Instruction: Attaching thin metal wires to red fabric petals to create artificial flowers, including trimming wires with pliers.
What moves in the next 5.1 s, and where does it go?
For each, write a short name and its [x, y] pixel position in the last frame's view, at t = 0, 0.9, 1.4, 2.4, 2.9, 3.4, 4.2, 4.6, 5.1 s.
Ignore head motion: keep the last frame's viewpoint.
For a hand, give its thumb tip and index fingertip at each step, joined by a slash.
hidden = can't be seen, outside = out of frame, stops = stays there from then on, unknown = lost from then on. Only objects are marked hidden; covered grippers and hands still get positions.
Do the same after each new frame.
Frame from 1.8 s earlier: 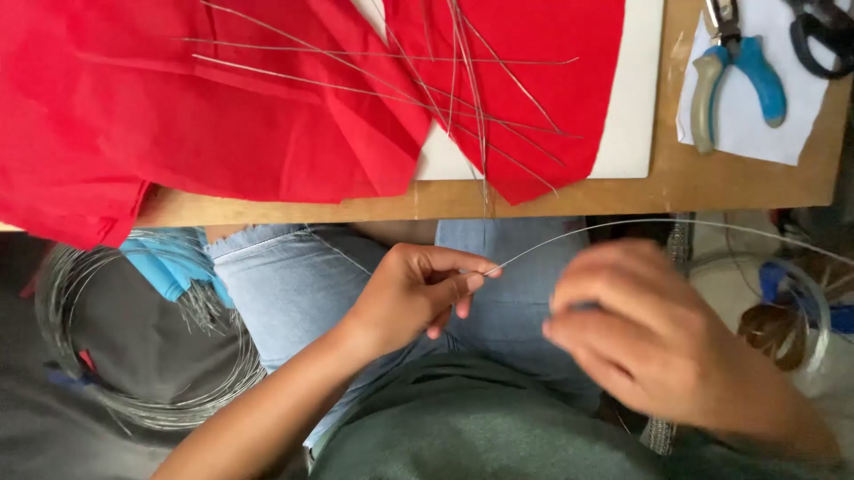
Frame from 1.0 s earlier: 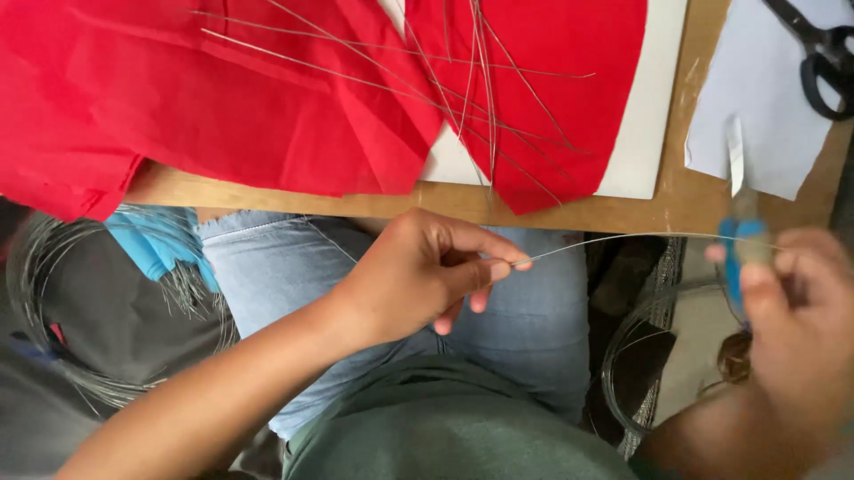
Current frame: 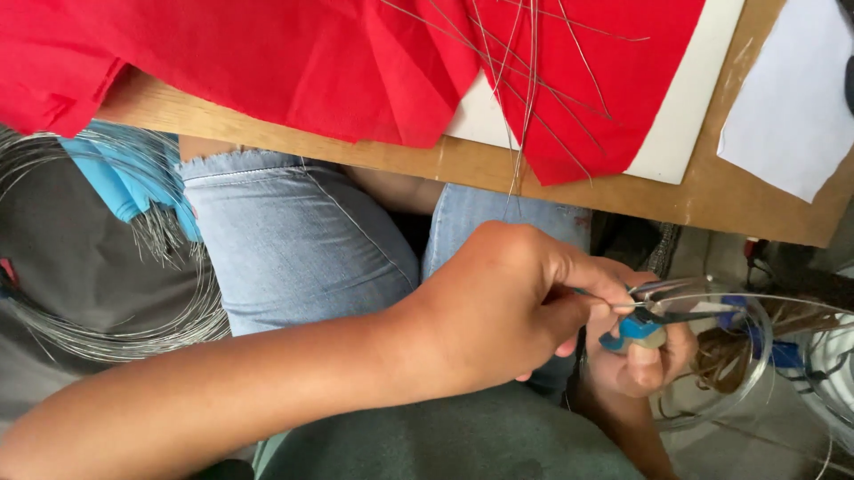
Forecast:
blue-handled needle-nose pliers: [646, 317] [600, 326] [601, 331] [552, 299] [566, 300] [670, 290] [548, 357] [779, 177] [851, 116]
long thin metal wire: [617, 305] [348, 353] [347, 363] [209, 359] [546, 281] [572, 285] [706, 299] [731, 300] [678, 122]
left hand: [565, 301]/[635, 319] [535, 397]/[582, 359] [575, 386]/[592, 324] [515, 333]/[519, 336] [535, 294]/[554, 288] [540, 285]/[563, 289] [652, 328]/[663, 344] [568, 232]/[629, 212] [494, 127]/[520, 131]
right hand: [637, 339]/[626, 287] [607, 308]/[611, 275] [588, 311]/[615, 275] [577, 302]/[533, 262] [519, 277]/[521, 259] [602, 262]/[604, 256] [517, 336]/[499, 296] [736, 181]/[731, 179] [567, 383]/[569, 305]

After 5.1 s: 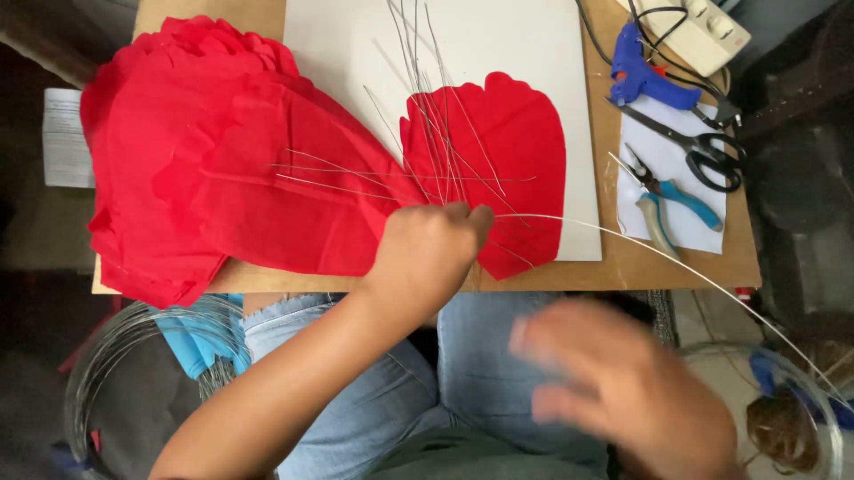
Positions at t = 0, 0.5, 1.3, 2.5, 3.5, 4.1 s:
long thin metal wire: [547, 217] [470, 215] [459, 273] [431, 258] [430, 223] [466, 249]
left hand: [446, 243]/[458, 242] [444, 200]/[451, 207] [465, 276]/[465, 274] [419, 228]/[429, 224] [407, 192]/[412, 177] [465, 223]/[467, 215]
right hand: [539, 407]/[517, 342] [669, 340]/[646, 334] [496, 324]/[482, 308] [515, 390]/[496, 391] [488, 356]/[472, 346] [476, 333]/[453, 307]

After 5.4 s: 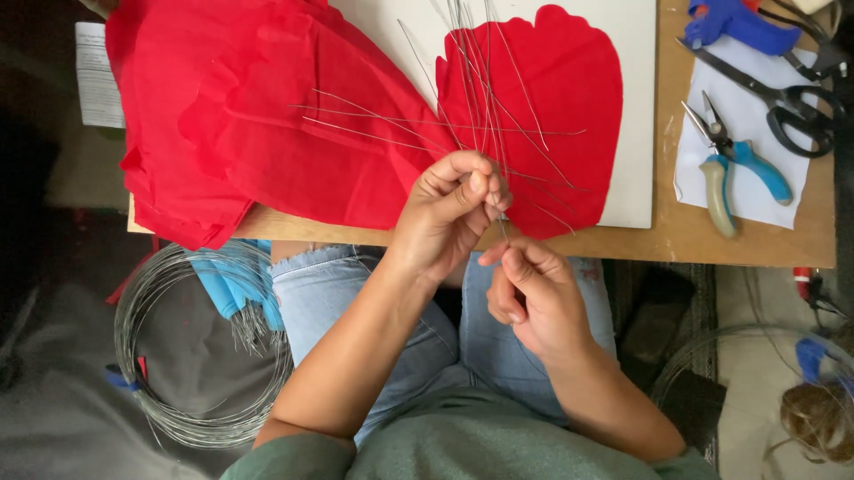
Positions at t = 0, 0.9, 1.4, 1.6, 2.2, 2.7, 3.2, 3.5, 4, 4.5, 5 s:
long thin metal wire: [499, 213] [488, 197] [487, 186] [480, 186] [450, 161] [466, 174] [461, 169] [483, 188] [466, 168] [493, 184] [459, 172]
left hand: [485, 175]/[491, 167] [478, 187]/[480, 167] [496, 188]/[495, 167] [486, 189]/[488, 170] [449, 158]/[455, 155] [464, 156]/[469, 152] [463, 156]/[462, 152] [488, 190]/[487, 183] [466, 153]/[465, 147] [500, 183]/[499, 176] [456, 156]/[456, 151]
right hand: [511, 251]/[484, 254] [500, 257]/[475, 258] [496, 253]/[480, 253] [493, 254]/[477, 254] [508, 252]/[494, 248] [489, 262]/[473, 259] [498, 261]/[483, 256] [507, 256]/[492, 251] [512, 269]/[497, 266] [520, 268]/[502, 264] [520, 275]/[501, 270]

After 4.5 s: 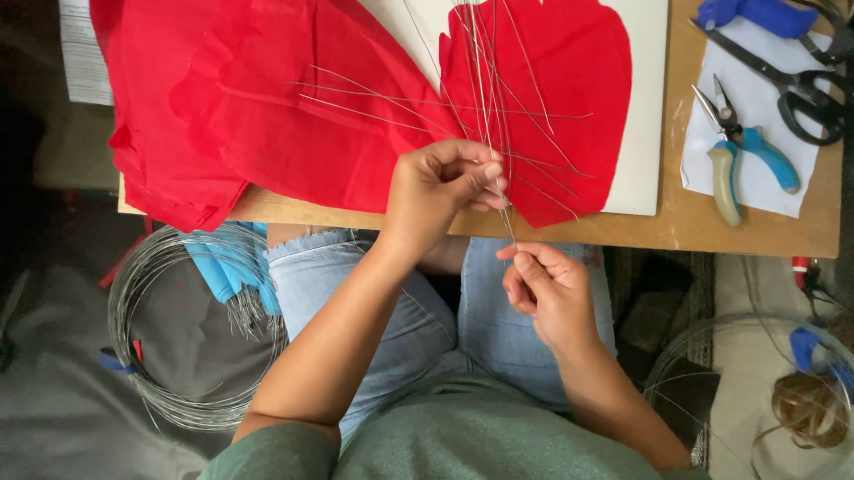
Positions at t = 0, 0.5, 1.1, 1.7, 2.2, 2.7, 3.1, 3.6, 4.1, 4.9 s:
long thin metal wire: [494, 168] [459, 154] [490, 175] [435, 140] [449, 134] [470, 109] [457, 112] [453, 109] [492, 95] [548, 153]
left hand: [501, 166]/[500, 159] [457, 137]/[457, 132] [496, 183]/[495, 172] [429, 123]/[426, 116] [433, 88]/[436, 79] [449, 10]/[447, 18] [414, 7]/outside unknown
right hand: [519, 254]/[502, 250] [520, 261]/[500, 257] [516, 252]/[498, 249] [516, 274]/[500, 272] [518, 289]/[499, 288] [514, 275]/[494, 274] [501, 289]/[484, 290] [523, 281]/[505, 278] [561, 261]/[543, 254] [555, 276]/[538, 264]

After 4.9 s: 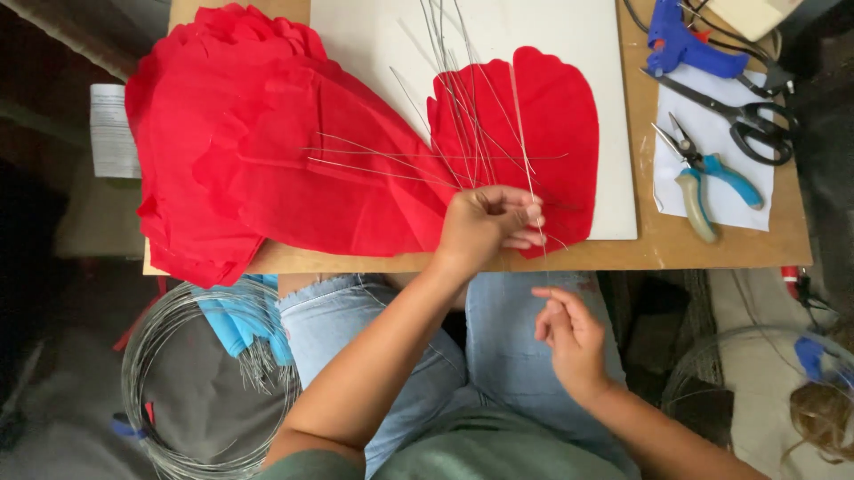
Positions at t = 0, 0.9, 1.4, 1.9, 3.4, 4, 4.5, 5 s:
long thin metal wire: [531, 193] [542, 201] [495, 187] [500, 176] [618, 106] [664, 133] [501, 226] [468, 210]
long thin metal wire: hidden hidden hidden hidden hidden [545, 92] [510, 185] [467, 204]
left hand: [537, 207]/[537, 205] [524, 176]/[528, 168] [491, 171]/[495, 163] [500, 162]/[499, 162] [473, 78]/[480, 98] [548, 20]/[545, 12] [505, 208]/[501, 196] [460, 198]/[455, 188]
right hand: [553, 303]/[536, 294] [687, 244]/[678, 242] [540, 280]/[514, 283] [567, 317]/[556, 325] [598, 256]/[583, 253] [624, 262]/[615, 257] [533, 300]/[526, 299] [520, 307]/[515, 310]

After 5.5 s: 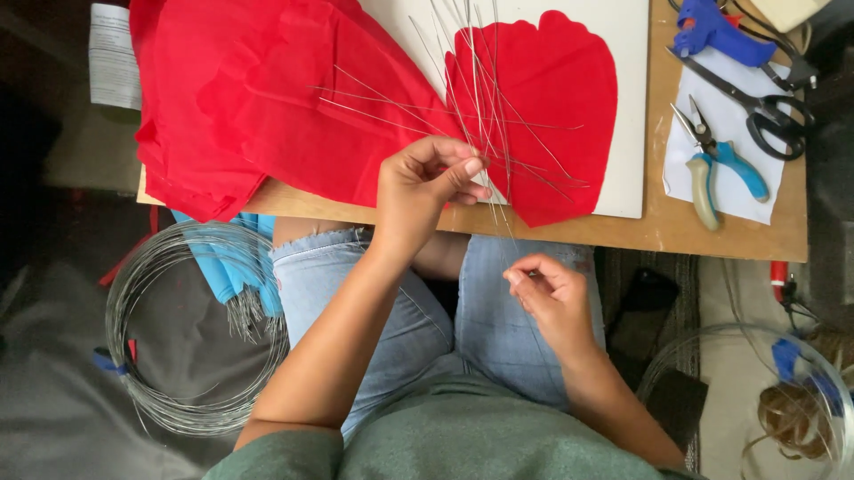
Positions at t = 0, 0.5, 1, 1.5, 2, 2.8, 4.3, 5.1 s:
long thin metal wire: [482, 171] [478, 169] [483, 175] [430, 140] [412, 115] [427, 128] [423, 168] [405, 158]
long thin metal wire: [480, 163] [477, 164] [480, 168] [425, 134] [407, 109] [432, 121] [425, 164] [405, 153]
left hand: [480, 162]/[475, 154] [471, 161]/[468, 155] [494, 187]/[490, 182] [452, 160]/[445, 157] [440, 142]/[431, 137] [441, 145]/[435, 141] [383, 109]/[383, 93] [369, 77]/[380, 70]
right hand: [512, 275]/[510, 275] [502, 275]/[502, 265] [516, 244]/[504, 252] [501, 229]/[494, 227] [480, 212]/[466, 215] [472, 219]/[464, 223] [504, 301]/[500, 308] [483, 292]/[474, 296]

